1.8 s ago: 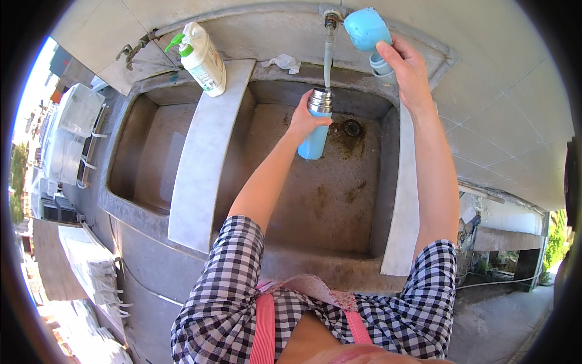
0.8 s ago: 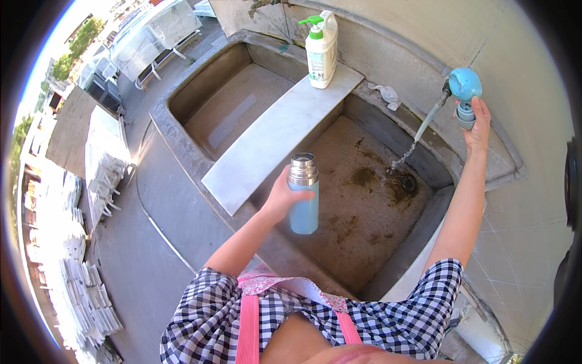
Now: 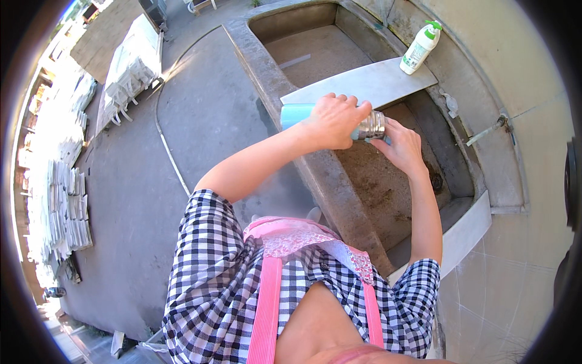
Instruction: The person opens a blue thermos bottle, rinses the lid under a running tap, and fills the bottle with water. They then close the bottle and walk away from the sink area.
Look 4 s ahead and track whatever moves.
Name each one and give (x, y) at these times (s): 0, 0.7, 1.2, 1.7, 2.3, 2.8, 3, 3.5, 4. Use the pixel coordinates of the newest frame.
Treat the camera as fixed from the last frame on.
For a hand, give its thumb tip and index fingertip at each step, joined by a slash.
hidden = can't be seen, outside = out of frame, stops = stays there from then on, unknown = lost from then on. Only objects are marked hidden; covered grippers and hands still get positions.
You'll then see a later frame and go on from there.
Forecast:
blue thermos bottle with steel neck: (332, 121) (181, 119) (247, 34) (188, 66) (187, 258) (182, 263) (182, 265) hidden hidden
blue thermos cup lid with grey stopper: (382, 139) (220, 106) (282, 68) (327, 48) (250, 38) (211, 81) (220, 93) (154, 102) (168, 126)
left hand: (344, 136)/(360, 110) (195, 123)/(198, 100) (257, 38)/(277, 25) (197, 68)/(200, 52) (188, 257)/(186, 255) (178, 255)/(173, 264) (178, 251)/(174, 263) (148, 193)/(144, 198) (132, 226)/(132, 230)
right hand: (373, 142)/(380, 133) (226, 118)/(230, 111) (271, 53)/(279, 46) (337, 50)/(320, 46) (255, 36)/(249, 42) (209, 82)/(214, 76) (215, 94)/(222, 86) (156, 102)/(162, 101) (164, 127)/(172, 120)

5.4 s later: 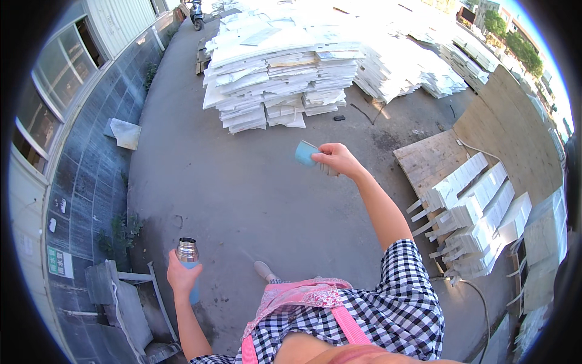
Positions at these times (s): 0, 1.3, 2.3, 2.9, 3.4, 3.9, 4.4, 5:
blue thermos bottle with steel neck: (189, 268) hidden (123, 198) (122, 122) (135, 86) (143, 72) (150, 57) (157, 48)
blue thermos cup lid with grey stopper: (307, 154) hidden hidden (138, 89) (134, 74) (143, 63) (154, 50) (160, 41)
left hand: (200, 269)/(180, 255) (147, 264)/(142, 265) (125, 195)/(121, 200) (125, 121)/(121, 121) (137, 84)/(137, 83) (144, 72)/(145, 70) (152, 57)/(152, 55) (160, 47)/(161, 45)
right hand: (318, 162)/(320, 164) (259, 179)/(267, 177) (185, 131)/(192, 130) (139, 90)/(142, 91) (134, 75)/(136, 74) (143, 64)/(146, 63) (154, 50)/(156, 50) (160, 40)/(162, 41)

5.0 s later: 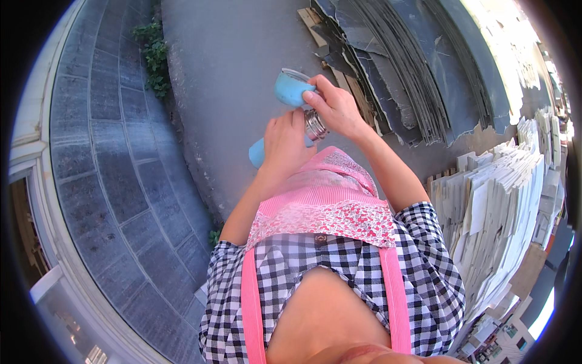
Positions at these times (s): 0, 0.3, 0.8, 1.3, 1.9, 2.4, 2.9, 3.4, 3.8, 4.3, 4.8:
blue thermos bottle with steel neck: (286, 138) (278, 66) outside outside outside outside outside hidden hidden hidden hidden
blue thermos cup lid with grey stopper: (294, 88) outside outside outside outside outside outside hidden hidden hidden hidden
left hand: (308, 143)/(301, 117) (293, 75)/(272, 44) (269, 5)/outside outside outside outside outside unknown
right hand: (302, 97)/(307, 91) outside/(278, 6) outside outside outside outside outside unknown

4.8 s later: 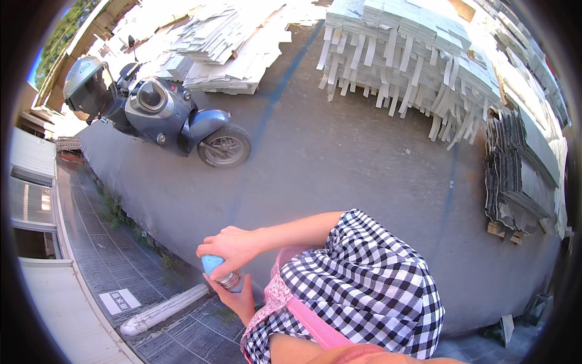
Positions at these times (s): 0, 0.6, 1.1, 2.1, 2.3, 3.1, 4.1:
blue thermos bottle with steel neck: (232, 282) (209, 253) (129, 232) (91, 211) (83, 212) (66, 183) (60, 161)
blue thermos cup lid with grey stopper: (214, 264) (188, 237) (113, 217) (88, 205) (81, 206) (64, 181) (59, 160)
left hand: (249, 276)/(204, 273) (221, 250)/(185, 243) (137, 226)/(118, 217) (92, 205)/(84, 209) (85, 207)/(77, 210) (67, 179)/(62, 184) (61, 159)/(57, 162)
right hand: (218, 277)/(204, 256) (189, 246)/(181, 229) (115, 225)/(110, 211) (87, 181)/(90, 182) (118, 180)/(121, 178) (98, 158)/(100, 159) (61, 118)/(62, 119)

